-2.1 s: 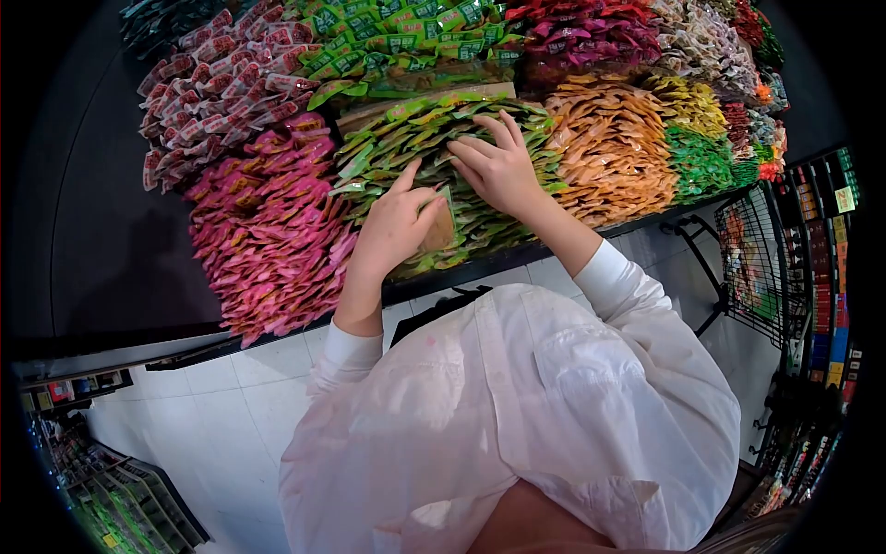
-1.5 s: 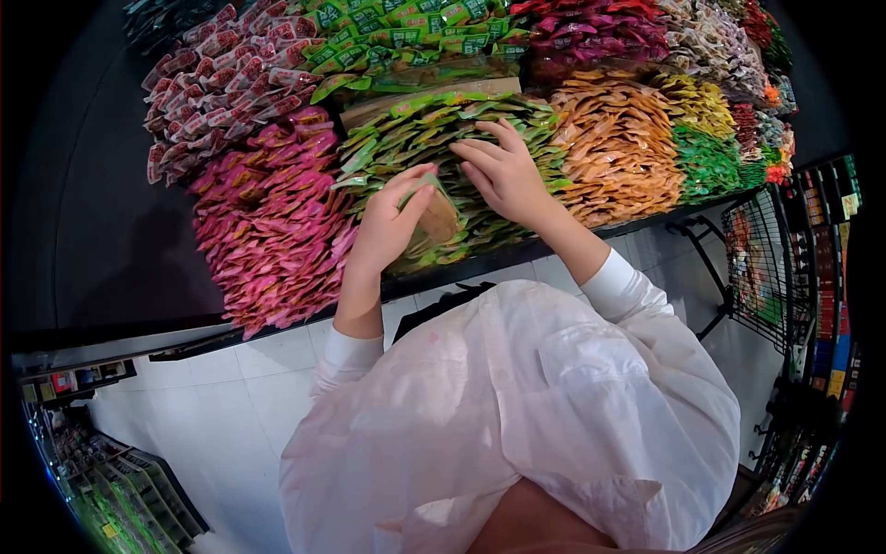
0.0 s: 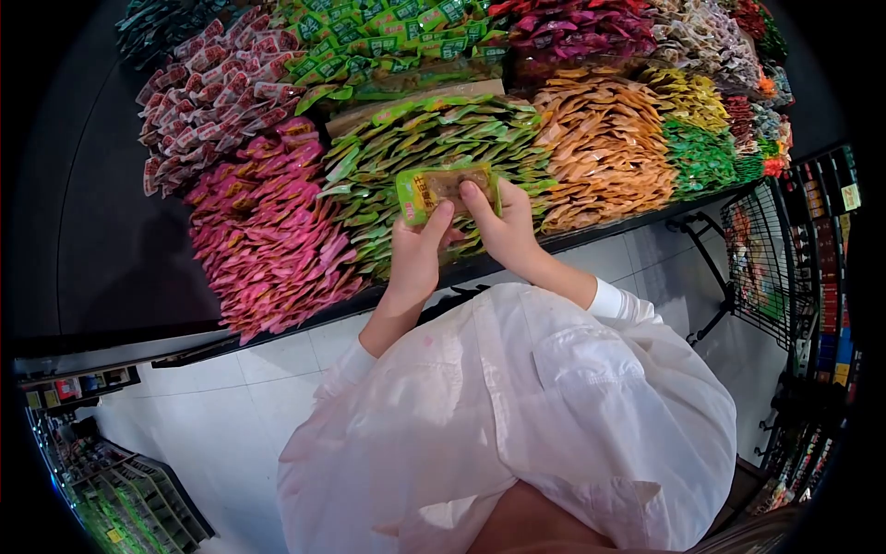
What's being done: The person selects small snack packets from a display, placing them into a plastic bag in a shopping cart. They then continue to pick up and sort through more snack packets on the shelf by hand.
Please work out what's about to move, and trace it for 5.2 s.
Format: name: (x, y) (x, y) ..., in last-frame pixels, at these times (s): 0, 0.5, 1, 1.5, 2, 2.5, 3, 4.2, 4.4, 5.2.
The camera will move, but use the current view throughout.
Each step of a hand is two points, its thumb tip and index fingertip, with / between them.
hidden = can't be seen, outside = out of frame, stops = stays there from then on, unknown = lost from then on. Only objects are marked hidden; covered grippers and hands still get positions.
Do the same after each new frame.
green snack packet: (447, 190) (449, 195) (458, 239) (480, 245) (517, 206) (497, 204) (502, 170) (434, 196) (439, 194) (461, 177)
pink snack packet: hidden hidden hidden hidden (392, 178) (420, 125) (423, 137) (424, 120) stops
left hand: (449, 211)/(451, 192) (452, 210)/(453, 197) (454, 245)/(452, 224) (470, 260)/(469, 238) (422, 202)/(412, 183) (433, 170)/(438, 138) (432, 181)/(439, 156) (428, 166)/(433, 143) stops
right hand: (462, 188)/(453, 187) (463, 218)/(455, 222) (491, 233)/(485, 202) (496, 250)/(496, 236) (533, 213)/(525, 196) (526, 205)/(514, 191) (529, 174)/(520, 161) (458, 206)/(438, 188) (464, 207)/(446, 189) (491, 187)/(476, 173)

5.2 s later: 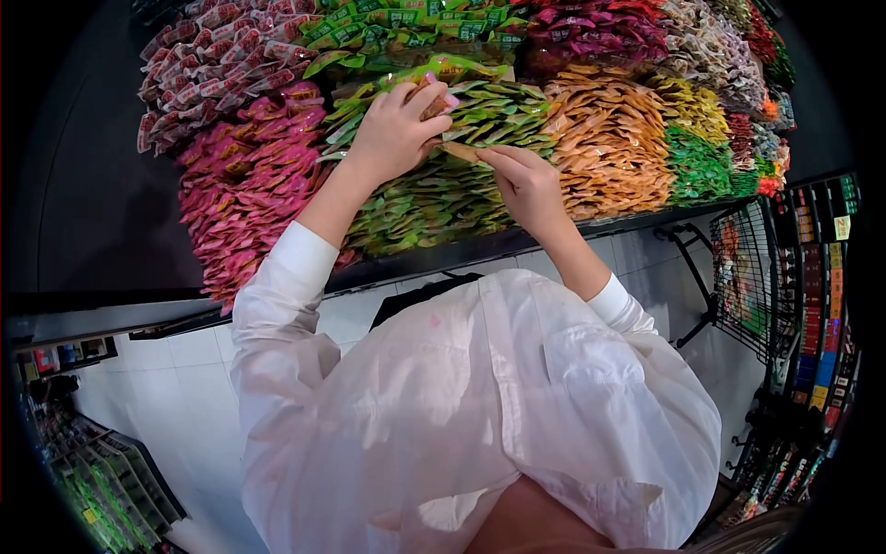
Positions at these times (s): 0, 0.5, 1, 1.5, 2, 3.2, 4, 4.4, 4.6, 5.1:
green snack packet: (468, 154) (526, 131) (520, 134) (487, 165) (488, 198) (566, 124) (578, 133) (594, 141) (591, 147) (542, 159)
pink snack packet: (436, 100) (441, 104) (449, 98) (451, 139) (452, 184) (432, 88) (428, 166) (456, 157) (439, 163) (400, 177)
left hand: (431, 137)/(442, 123) (449, 154)/(446, 127) (456, 152)/(450, 126) (469, 187)/(469, 169) (468, 224)/(459, 201) (452, 134)/(448, 106) (441, 182)/(455, 144) (463, 140)/(467, 133) (414, 182)/(409, 172) (409, 181)/(416, 169)
right hand: (497, 168)/(484, 151) (544, 140)/(543, 127) (536, 143)/(531, 132) (497, 175)/(489, 161) (490, 204)/(488, 196) (569, 128)/(566, 117) (585, 137)/(580, 124) (601, 149)/(595, 136) (599, 153)/(591, 147) (552, 167)/(546, 157)

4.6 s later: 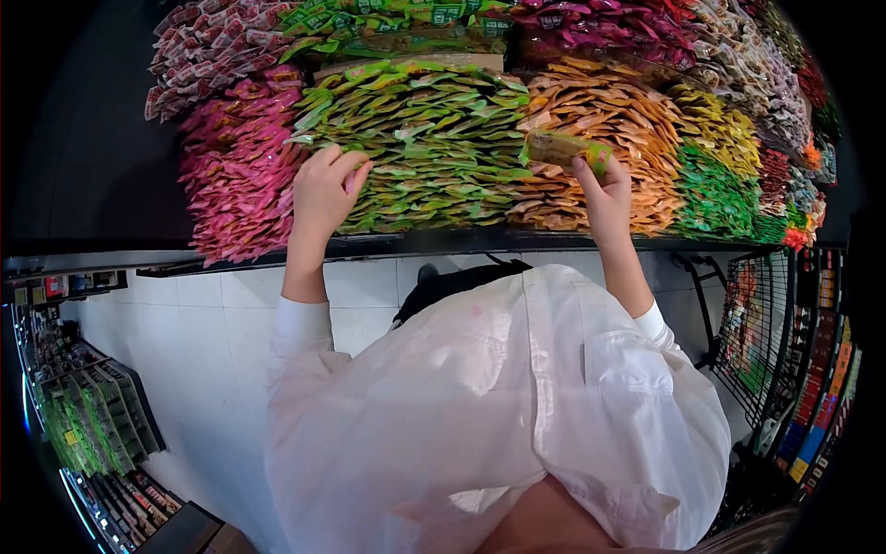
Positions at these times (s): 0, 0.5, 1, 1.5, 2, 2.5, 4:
green snack packet: (568, 151) (499, 158) (432, 178) (443, 148) (411, 163) (397, 161) hidden
pink snack packet: (384, 153) (352, 163) (372, 128) (358, 125) (373, 182) (374, 174) (371, 175)
left hand: (367, 169)/(362, 159) (361, 168)/(367, 156) (372, 150)/(374, 140) (363, 148)/(368, 140) (374, 172)/(378, 152) (375, 168)/(384, 138) (372, 165)/(380, 142)
right hand: (575, 159)/(568, 151) (509, 168)/(505, 156) (447, 187)/(432, 165) (454, 163)/(444, 139) (439, 180)/(415, 155) (420, 180)/(400, 159) (387, 173)/(391, 142)

